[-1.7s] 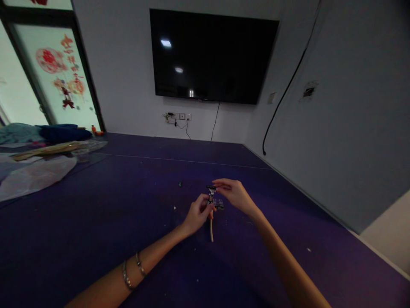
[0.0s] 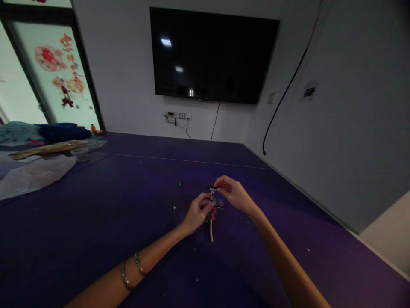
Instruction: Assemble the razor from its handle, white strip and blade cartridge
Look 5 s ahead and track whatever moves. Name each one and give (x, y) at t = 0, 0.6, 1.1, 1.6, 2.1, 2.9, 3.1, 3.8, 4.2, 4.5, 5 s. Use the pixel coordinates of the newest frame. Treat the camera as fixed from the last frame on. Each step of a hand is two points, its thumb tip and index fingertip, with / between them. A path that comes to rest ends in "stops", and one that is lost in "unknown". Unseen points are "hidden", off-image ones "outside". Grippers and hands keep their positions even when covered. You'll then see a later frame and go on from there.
black and silver razor: (211, 199) (205, 191) (201, 191) (202, 204) (202, 209) (201, 212) (204, 214) stops
small dark blade cartridge: (180, 183) (180, 183) (180, 183) (180, 183) (180, 183) (180, 183) (180, 183) (179, 183) (191, 182) (201, 181) (205, 190)
left hand: (215, 203)/(213, 201) (207, 185)/(211, 183) (201, 181)/(207, 182) (175, 173)/(180, 177) (176, 174)/(180, 178) (177, 176)/(181, 179) (177, 180)/(178, 178) (181, 186)/(183, 181) (189, 181)/(189, 177) (197, 181)/(201, 179) (200, 189)/(204, 189)
right hand: (218, 189)/(215, 186) (210, 196)/(205, 194) (204, 195)/(202, 197) (204, 208)/(207, 214) (203, 211)/(203, 211) (203, 211)/(201, 207) (215, 199)/(214, 194) (230, 195)/(228, 194) (229, 197)/(227, 194) (228, 197)/(225, 195) (221, 190)/(217, 188)

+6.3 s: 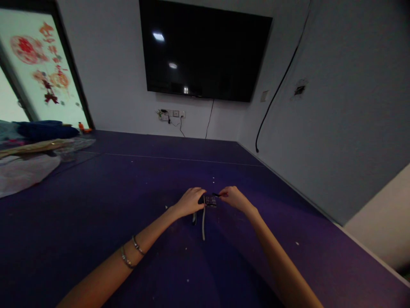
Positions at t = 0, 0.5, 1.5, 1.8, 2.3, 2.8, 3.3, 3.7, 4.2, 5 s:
black and silver razor: (194, 217) (194, 217) (194, 217) (194, 217) (194, 217) (194, 217) (194, 217) (194, 217) (194, 217) (195, 207)
small dark blade cartridge: (217, 195) (214, 200) (212, 201) (212, 202) (211, 202) (212, 202) (212, 202) (212, 202) hidden hidden
left hand: (205, 205)/(207, 194) (210, 207)/(213, 197) (212, 207)/(213, 198) (212, 207)/(213, 198) (212, 207)/(213, 198) (212, 207)/(213, 200) (211, 208)/(212, 201) (212, 207)/(214, 196) (199, 210)/(195, 210) (198, 212)/(193, 216)
right hand: (222, 197)/(217, 197) (220, 202)/(215, 202) (217, 202)/(213, 201) (216, 202)/(213, 202) (214, 202)/(211, 201) (215, 201)/(212, 201) (216, 202)/(212, 202) (220, 196)/(216, 196) stops

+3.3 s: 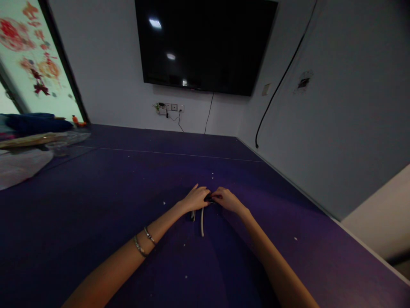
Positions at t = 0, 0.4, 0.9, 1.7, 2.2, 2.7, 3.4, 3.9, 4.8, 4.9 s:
black and silver razor: (193, 215) (193, 215) (193, 215) (194, 203) (199, 192) (208, 192) (253, 208) (254, 210) stops
curved white strip: (202, 218) (202, 218) (202, 218) (202, 218) (202, 218) (202, 218) (203, 214) (203, 210) (264, 201) (268, 205)
left hand: (210, 203)/(211, 197) (211, 203)/(213, 192) (197, 206)/(193, 206) (197, 208)/(191, 212) (200, 199)/(195, 203) (204, 200)/(198, 204) (205, 213)/(200, 214) (203, 209)/(200, 213) (213, 203)/(210, 197) (210, 203)/(208, 194)
right hand: (214, 198)/(210, 197) (219, 191)/(215, 191) (222, 190)/(220, 190) (221, 191)/(219, 191) (207, 186)/(207, 184) (208, 189)/(209, 186) (252, 204)/(251, 203) (248, 201)/(245, 199) (261, 193)/(256, 192) (265, 197)/(262, 197)

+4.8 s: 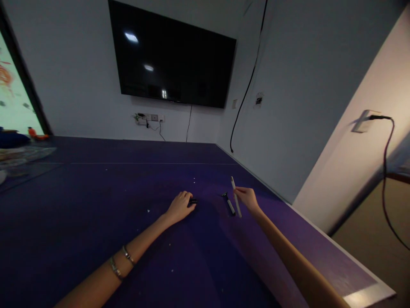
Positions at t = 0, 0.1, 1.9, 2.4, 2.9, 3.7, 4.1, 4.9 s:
curved white strip: (236, 197) (240, 200) (236, 209) stops
clear blade cartridge tray: (193, 201) (193, 202) (246, 201) stops
left hand: (195, 205)/(193, 200) (192, 206)/(191, 197) (194, 209)/(193, 201) (193, 210)/(192, 203) (193, 209)/(192, 203) (150, 199)/(151, 196) (143, 206)/(143, 201) (142, 207)/(143, 201)
right hand: (234, 191)/(231, 191) (238, 194)/(236, 194) (250, 206)/(243, 197) (249, 206)/(243, 200) unknown

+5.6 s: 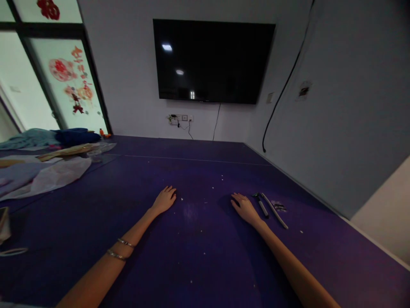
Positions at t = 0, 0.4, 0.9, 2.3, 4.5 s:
black and silver razor: (263, 206) (263, 206) (261, 202) (222, 198) (201, 195)
curved white strip: (274, 210) (274, 210) (274, 210) (274, 210) (209, 201)
left hand: (176, 195)/(176, 190) (175, 194)/(176, 189) (177, 191)/(178, 189) (222, 193)/(220, 197) (203, 199)/(199, 201)
right hand: (233, 201)/(231, 195) (269, 203)/(265, 199) (263, 211)/(263, 212) (248, 202)/(248, 205) (207, 203)/(211, 205)

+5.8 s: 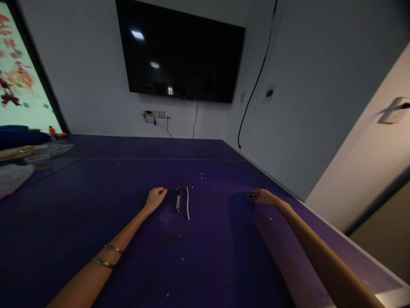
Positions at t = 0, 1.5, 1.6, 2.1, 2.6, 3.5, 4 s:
clear blade cartridge tray: (253, 197) (199, 197) stops
left hand: (166, 189)/(163, 197) (169, 193)/(167, 201) (169, 193)/(167, 201) (164, 190)/(163, 198) (157, 194)/(155, 188) stops
right hand: (257, 201)/(249, 194) (199, 202)/(194, 190) (199, 202)/(194, 190) (205, 194)/(205, 184) (215, 193)/(212, 190) (204, 202)/(203, 194) (201, 203)/(200, 195)

